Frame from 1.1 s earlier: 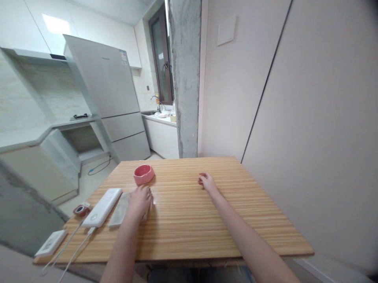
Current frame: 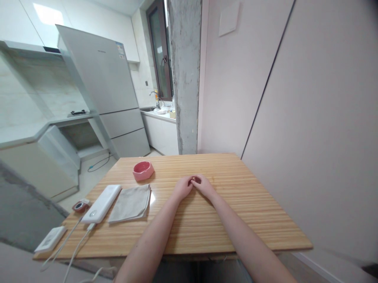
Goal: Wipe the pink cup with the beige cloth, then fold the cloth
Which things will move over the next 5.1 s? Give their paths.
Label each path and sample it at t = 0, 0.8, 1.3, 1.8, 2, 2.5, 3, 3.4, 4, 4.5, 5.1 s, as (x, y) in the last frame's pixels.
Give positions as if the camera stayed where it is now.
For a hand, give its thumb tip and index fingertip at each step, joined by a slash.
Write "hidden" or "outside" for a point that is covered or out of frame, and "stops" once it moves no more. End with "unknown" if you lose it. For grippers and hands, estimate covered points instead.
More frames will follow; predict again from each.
pink cup: (143, 171) (143, 171) (143, 171) (143, 168) (144, 167) (174, 166) (191, 172) stops
beige cloth: (131, 204) (131, 204) (131, 204) (131, 204) (131, 204) (131, 204) (131, 204) (131, 204) (149, 202) (175, 200) (210, 166)
left hand: (192, 183)/(196, 179) (192, 183)/(197, 179) (168, 170)/(166, 161) (151, 172)/(149, 171) (150, 172)/(149, 172) (175, 173)/(177, 173) (193, 182)/(194, 181) (194, 182)/(196, 179) (146, 193)/(152, 191) (169, 191)/(171, 191) (178, 170)/(177, 169)
right hand: (192, 181)/(190, 179) (192, 181)/(190, 179) (202, 175)/(199, 171) (202, 175)/(198, 174) (201, 175)/(198, 174) (201, 175)/(198, 173) (199, 173)/(198, 168) (198, 173)/(197, 169) (201, 171)/(200, 167) (195, 176)/(197, 167) (219, 164)/(218, 162)

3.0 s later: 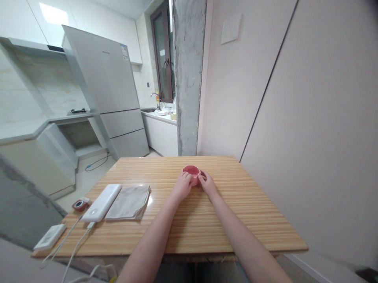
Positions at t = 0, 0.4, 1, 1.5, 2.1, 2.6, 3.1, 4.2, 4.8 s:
pink cup: (191, 174) (191, 174) (190, 176) (190, 176) (190, 176) (187, 179) (188, 172) (185, 169) (188, 167)
beige cloth: (129, 202) (129, 202) (151, 201) (177, 199) (211, 168) (192, 170) (194, 170) stops
left hand: (192, 183)/(194, 182) (194, 184)/(196, 180) (146, 193)/(151, 192) (169, 191)/(171, 191) (178, 171)/(177, 170) (182, 175)/(183, 174) (185, 174)/(185, 171) (188, 171)/(183, 169) (192, 170)/(184, 169)
right hand: (199, 174)/(198, 170) (198, 175)/(197, 170) (201, 173)/(200, 169) (195, 177)/(197, 169) (218, 166)/(218, 164) (189, 177)/(189, 177) (186, 181)/(189, 178) (189, 177)/(186, 173) (191, 179)/(188, 173)

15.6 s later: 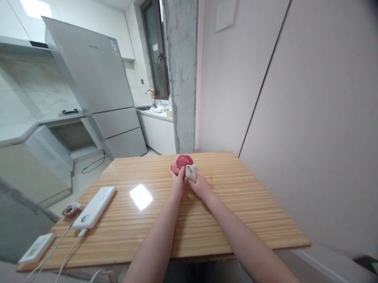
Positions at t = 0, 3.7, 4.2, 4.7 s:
beige cloth: (191, 172) (196, 170) (198, 170) (199, 169)

